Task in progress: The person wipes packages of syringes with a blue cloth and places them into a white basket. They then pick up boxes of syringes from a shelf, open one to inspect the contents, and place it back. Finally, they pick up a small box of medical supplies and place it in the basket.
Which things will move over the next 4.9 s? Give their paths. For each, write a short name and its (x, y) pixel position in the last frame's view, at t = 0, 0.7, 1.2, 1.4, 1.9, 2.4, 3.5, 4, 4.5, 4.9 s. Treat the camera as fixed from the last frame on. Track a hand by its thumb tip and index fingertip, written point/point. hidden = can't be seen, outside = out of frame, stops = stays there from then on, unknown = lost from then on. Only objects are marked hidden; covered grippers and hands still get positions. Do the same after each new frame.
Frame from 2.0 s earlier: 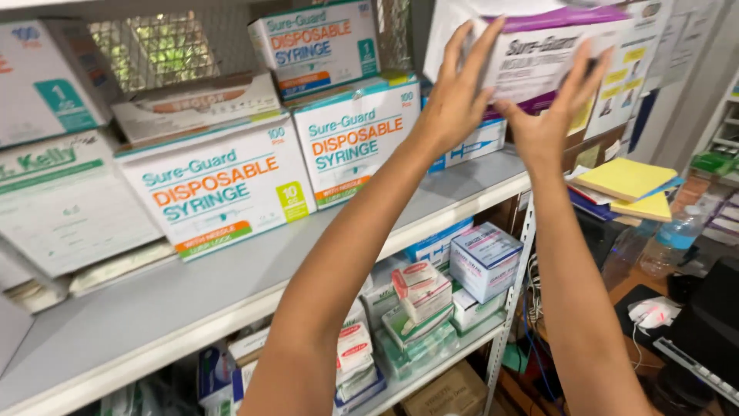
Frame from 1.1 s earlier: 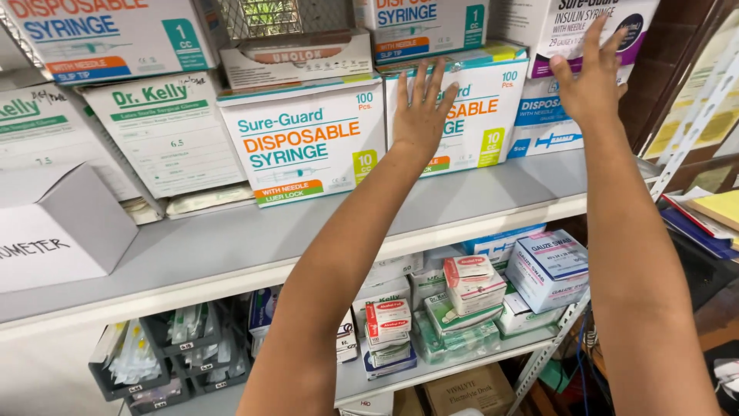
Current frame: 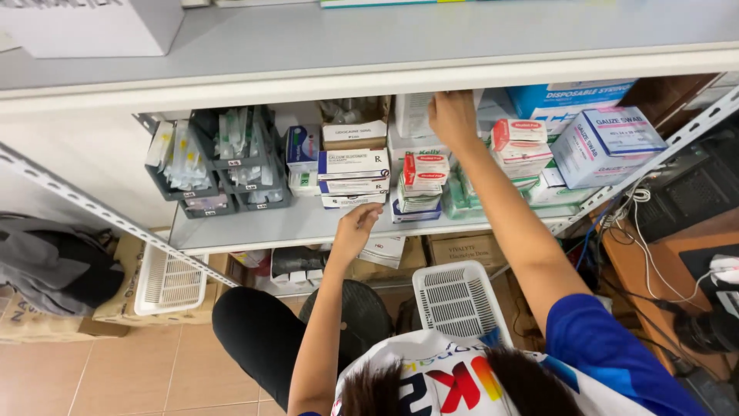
plain white medical supply box: (425, 113) (448, 116) (459, 124) (461, 124) (431, 126) (431, 126) (431, 126) hidden hidden hidden
light blue and white Terumo syringe box: hidden hidden hidden hidden hidden hidden (468, 225) (375, 307) (373, 311) (357, 314)
left hand: (375, 212)/(380, 205) (420, 114)/(381, 100) (417, 119)/(404, 105) (415, 114)/(398, 101) (466, 150)/(459, 125) (513, 147)/(513, 121) (427, 248)/(398, 205) (320, 325)/(324, 315) (357, 347)/(330, 355) (348, 342)/(317, 353)
right hand: (433, 102)/(434, 82) (447, 145)/(442, 120) (528, 100)/(517, 93) (517, 102)/(508, 94) (590, 90)/(575, 93) (599, 51)/(578, 52) (499, 279)/(501, 254) (421, 340)/(423, 322) (409, 341)/(411, 329) (377, 340)/(382, 313)

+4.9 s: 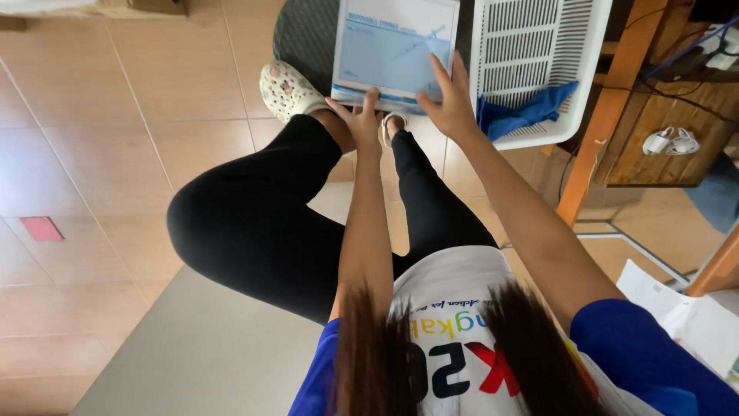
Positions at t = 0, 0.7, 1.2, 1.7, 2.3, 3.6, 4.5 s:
light blue and white Terumo syringe box: (395, 49) (389, 57) (393, 61) (379, 63) (380, 63) (379, 66) (372, 73)
left hand: (375, 91)/(327, 100) (370, 82)/(324, 89) (395, 84)/(330, 79) (387, 72)/(316, 67) (391, 81)/(322, 70) (401, 91)/(345, 43) (398, 97)/(339, 47)
right hand: (418, 95)/(436, 53) (413, 102)/(387, 42) (408, 104)/(380, 35) (395, 92)/(377, 17) (405, 99)/(392, 30) (394, 79)/(402, 41) (398, 82)/(394, 57)

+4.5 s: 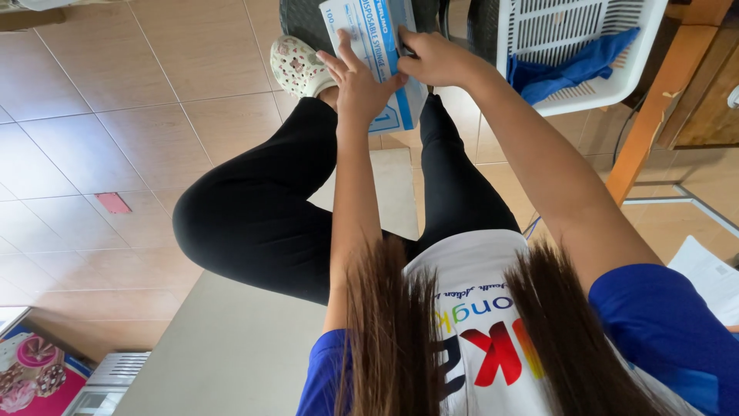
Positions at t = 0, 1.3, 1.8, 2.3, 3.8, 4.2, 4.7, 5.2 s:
light blue and white Terumo syringe box: (374, 58) (362, 65) (362, 60) (361, 61) (364, 61) (372, 67) (383, 68) (384, 76)
left hand: (406, 80)/(335, 34) (367, 37)/(322, 42) (369, 64)/(306, 31) (367, 70)/(309, 32) (373, 39)/(311, 29) (361, 32)/outside (358, 42)/outside (355, 31)/outside
right hand: (403, 64)/(398, 36) (376, 75)/(382, 32) (369, 84)/(378, 38) (371, 79)/(382, 46) (369, 77)/(383, 30) (366, 50)/outside (379, 35)/outside (377, 33)/(384, 23)

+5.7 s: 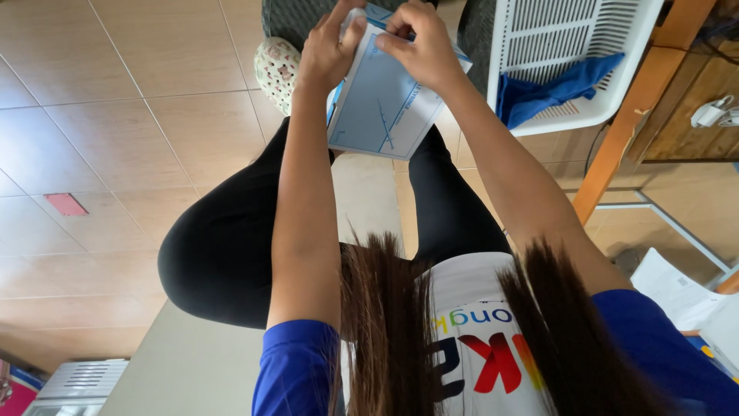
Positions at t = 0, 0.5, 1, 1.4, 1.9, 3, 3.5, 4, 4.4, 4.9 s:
light blue and white Terumo syringe box: (390, 83) (383, 86) (386, 91) (388, 80) (389, 81) (380, 68) (368, 69) (355, 78) (373, 93) (341, 52)
left hand: (359, 22)/outside (370, 25)/(361, 1) (378, 25)/(369, 11) (344, 82)/(349, 42) (347, 83)/(348, 51) (354, 60)/(332, 45) (366, 65)/(348, 43) (366, 91)/(355, 81) (376, 103)/(371, 88) (352, 46)/(290, 35)
right hand: (376, 43)/(394, 38) (375, 50)/(396, 44) (380, 47)/(404, 52) (376, 35)/(402, 46) (375, 30)/(395, 41) (384, 7)/(393, 17) (408, 11)/(422, 28) (373, 76)/(358, 29) (402, 103)/(393, 22) (382, 94)/(398, 16)

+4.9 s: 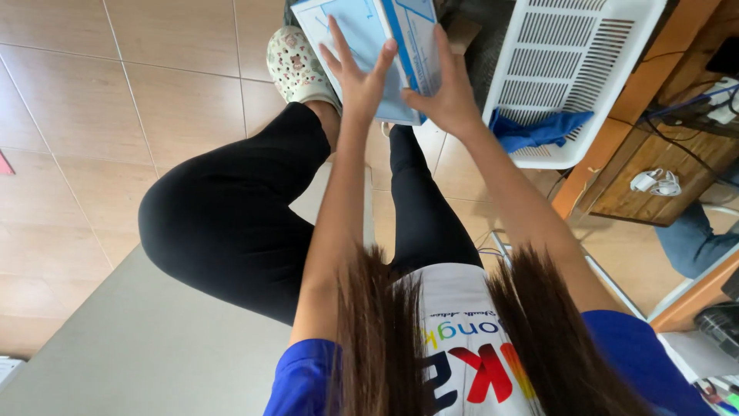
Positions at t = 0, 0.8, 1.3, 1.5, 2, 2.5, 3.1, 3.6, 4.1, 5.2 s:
light blue and white Terumo syringe box: (375, 52) (369, 68) (370, 69) (368, 69) (372, 68) (373, 65) (375, 58) (378, 58) (377, 59) (383, 62)
left hand: (389, 48)/(326, 24) (389, 20)/(357, 3) (390, 17)/(370, 5) (384, 14)/(367, 5) (372, 15)/(361, 4) (385, 15)/outside (412, 70)/(378, 9) (402, 74)/(370, 9) (398, 77)/(365, 16) (386, 37)/(381, 43)
right hand: (405, 101)/(438, 30) (395, 67)/(430, 37) (399, 61)/(424, 53) (399, 56)/(434, 35) (410, 75)/(428, 31) (411, 85)/(435, 5) (411, 87)/outside (409, 82)/(431, 2) (402, 93)/(412, 3) (404, 46)/(423, 1)

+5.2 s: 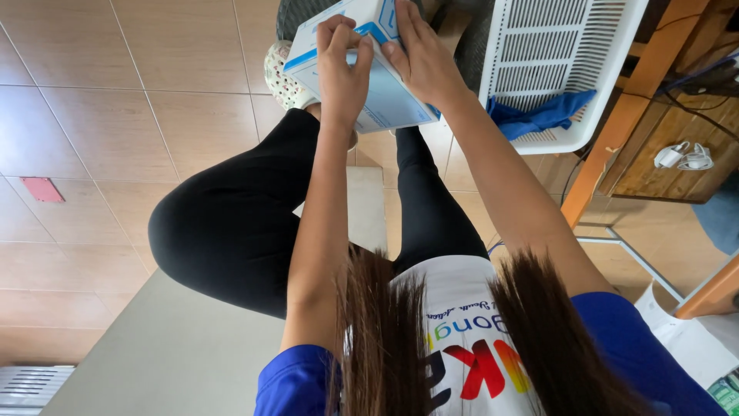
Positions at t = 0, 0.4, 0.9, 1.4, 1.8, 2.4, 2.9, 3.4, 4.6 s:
light blue and white Terumo syringe box: (367, 64) (367, 65) (431, 78) outside outside hidden hidden hidden hidden
small red and white alcohol pad box: hidden hidden hidden outside outside outside outside outside (533, 58)
small red and white alcohol pad box: hidden hidden hidden outside outside outside outside outside (536, 103)
left hand: (367, 39)/(362, 45) (358, 40)/(345, 37) (368, 62)/(328, 28) (641, 215)/(536, 30) outside unknown
right hand: (388, 46)/outside (385, 58)/(398, 3) (474, 99)/(525, 40) outside outside unknown

